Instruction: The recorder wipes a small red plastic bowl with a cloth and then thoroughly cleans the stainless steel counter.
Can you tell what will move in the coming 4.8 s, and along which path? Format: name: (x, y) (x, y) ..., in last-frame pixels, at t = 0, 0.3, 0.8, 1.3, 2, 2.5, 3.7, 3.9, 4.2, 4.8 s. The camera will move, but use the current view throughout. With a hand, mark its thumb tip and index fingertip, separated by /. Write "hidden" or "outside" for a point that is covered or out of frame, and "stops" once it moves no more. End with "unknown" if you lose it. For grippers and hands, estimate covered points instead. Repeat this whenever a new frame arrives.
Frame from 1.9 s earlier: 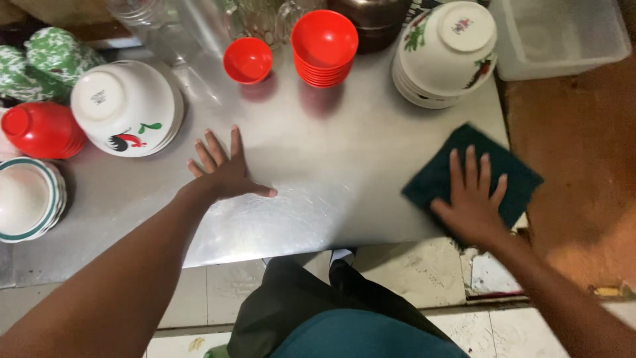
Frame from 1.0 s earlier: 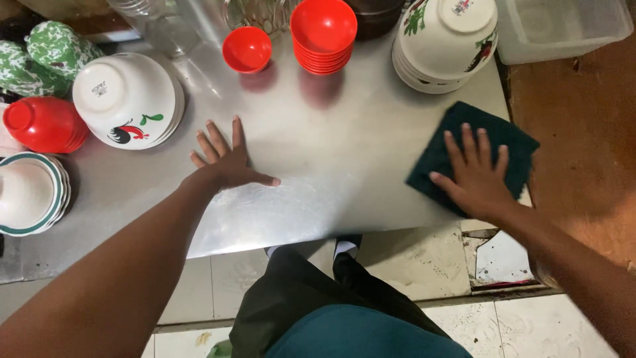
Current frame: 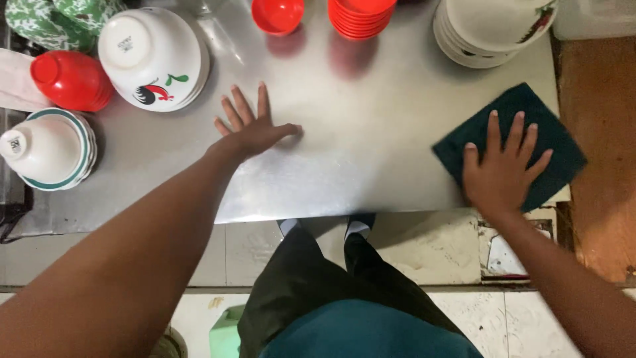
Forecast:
dark teal cloth: (510, 150) (381, 170) (301, 161) (181, 188) (381, 165) (535, 135) (351, 179) (367, 177) (368, 177) (348, 158)
left hand: (303, 138)/(263, 89) (288, 134)/(254, 94) (207, 178)/(203, 152) (204, 185)/(182, 152) (326, 180)/(324, 142) (133, 229)/(123, 202) (359, 166)/(363, 140) (317, 162)/(318, 142) (316, 151)/(313, 132) (274, 127)/(266, 122)
right hand: (454, 153)/(479, 117) (354, 192)/(353, 152) (267, 180)/(282, 145) (387, 231)/(387, 209) (428, 197)/(421, 155) (493, 148)/(523, 124) (430, 196)/(433, 173) (399, 193)/(405, 158) (351, 167)/(350, 129) (437, 150)/(446, 135)

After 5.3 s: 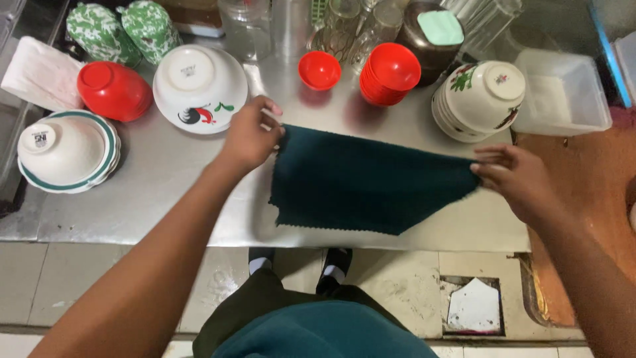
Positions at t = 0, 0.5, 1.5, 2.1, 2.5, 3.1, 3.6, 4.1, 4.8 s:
dark teal cloth: (366, 181) (364, 181) (380, 188) (408, 123) outside (338, 189) (344, 189) (343, 160) (333, 168)
left hand: (282, 133)/(278, 117) (309, 217)/(314, 198) (326, 154)/(327, 150) (284, 22)/(277, 13) outside (246, 242)/(240, 245) (258, 165)/(251, 167) (294, 170)/(291, 160) (315, 217)/(314, 196)
right hand: (475, 172)/(477, 155) (393, 241)/(394, 218) (444, 203)/(442, 192) (581, 76)/(563, 87) outside (444, 262)/(444, 270) (457, 203)/(453, 204) (417, 197)/(422, 193) (415, 201)/(418, 201)

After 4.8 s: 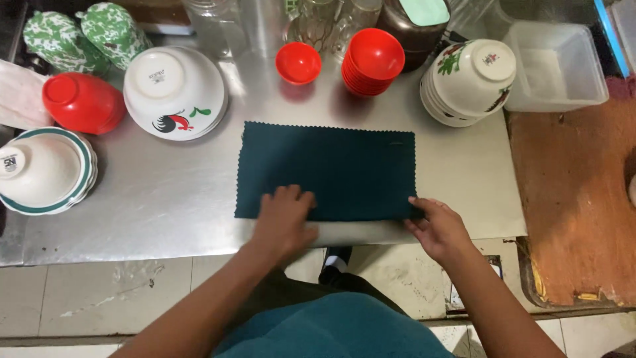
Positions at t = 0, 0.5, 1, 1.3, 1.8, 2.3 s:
dark teal cloth: (327, 172) (322, 172) (295, 174) (299, 182) (347, 200) (347, 200)
left hand: (309, 232)/(307, 210) (287, 219)/(286, 206) (257, 212)/(245, 201) (253, 218)/(240, 205) (268, 198)/(267, 196) (386, 79)/(372, 100)
right hand: (414, 204)/(417, 202) (362, 166)/(375, 142) (315, 210)/(322, 198) (318, 210)/(333, 204) (427, 213)/(434, 203) (506, 247)/(502, 237)

